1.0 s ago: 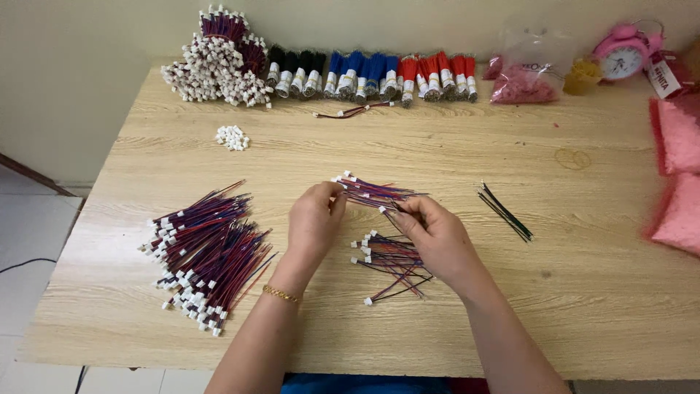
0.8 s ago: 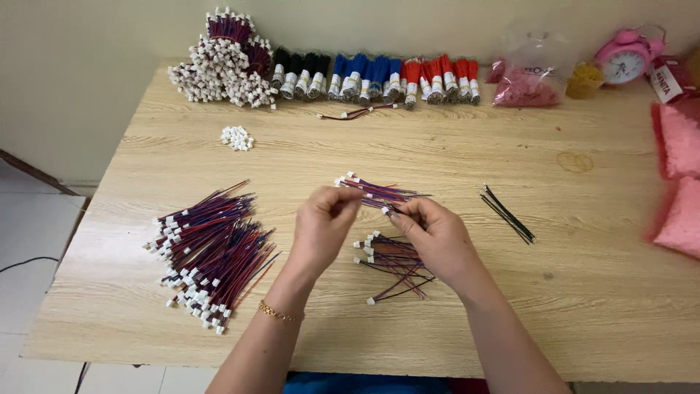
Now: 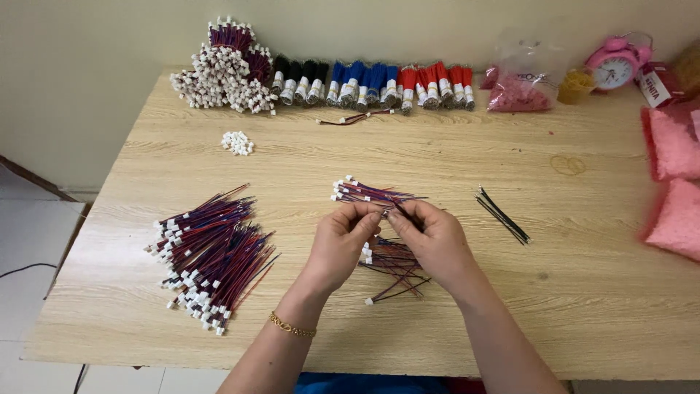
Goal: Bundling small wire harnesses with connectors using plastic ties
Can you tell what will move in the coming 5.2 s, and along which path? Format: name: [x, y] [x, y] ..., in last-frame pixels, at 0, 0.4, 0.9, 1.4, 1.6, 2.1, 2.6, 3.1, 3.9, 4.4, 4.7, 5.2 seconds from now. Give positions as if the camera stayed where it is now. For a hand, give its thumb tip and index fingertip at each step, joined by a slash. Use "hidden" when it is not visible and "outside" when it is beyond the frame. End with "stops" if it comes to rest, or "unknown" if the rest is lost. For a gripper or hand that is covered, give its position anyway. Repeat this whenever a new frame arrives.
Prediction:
red, blue and black wire harness with white connector: [396, 216] [398, 214] [398, 216] [400, 216] [401, 217] [405, 218] [402, 224] [405, 228] [389, 240] hidden hidden hidden
red and blue wire harness with white connector: hidden hidden hidden hidden hidden hidden hidden [360, 201] [338, 188] [379, 208] stops
small bunch of black wires: [405, 212] [411, 217] [412, 219] [413, 221] [414, 221] [417, 225] [413, 233] [423, 202] [393, 221] [392, 214] [392, 220] [395, 211]
left hand: [380, 214]/[382, 212] [372, 218]/[378, 210] [373, 220]/[379, 212] [374, 221]/[380, 214] [376, 220]/[381, 212] [380, 225]/[386, 215] [389, 235]/[394, 226] [339, 200]/[333, 197] [316, 180]/[318, 180] [372, 208]/[373, 205] [372, 213]/[374, 210] [367, 210]/[371, 215]
right hand: [393, 217]/[390, 216] [394, 217]/[399, 215] [394, 222]/[400, 218] [395, 226]/[398, 223] [396, 226]/[398, 223] [394, 225]/[398, 225] [400, 237]/[404, 241] [419, 207]/[412, 198] [390, 232]/[390, 227] [385, 219]/[377, 219] [385, 219]/[376, 220] [380, 215]/[377, 214]

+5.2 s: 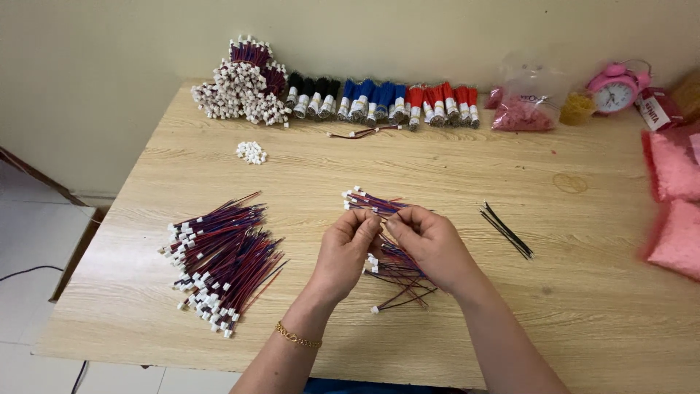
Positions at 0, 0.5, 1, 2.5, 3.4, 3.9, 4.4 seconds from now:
red and blue wire harness with white connector: [385, 220] [395, 221] [397, 222] [403, 252] [404, 246] stops
small bunch of black wires: [402, 221] [412, 225] [412, 227] [434, 243] [484, 219] stops
left hand: [375, 219]/[379, 224] [371, 223]/[372, 210] [374, 223]/[374, 211] [381, 267]/[379, 255] unknown
right hand: [388, 223]/[385, 223] [392, 230]/[394, 229] [395, 231]/[398, 230] [444, 265]/[435, 266] [561, 203]/[575, 194] unknown

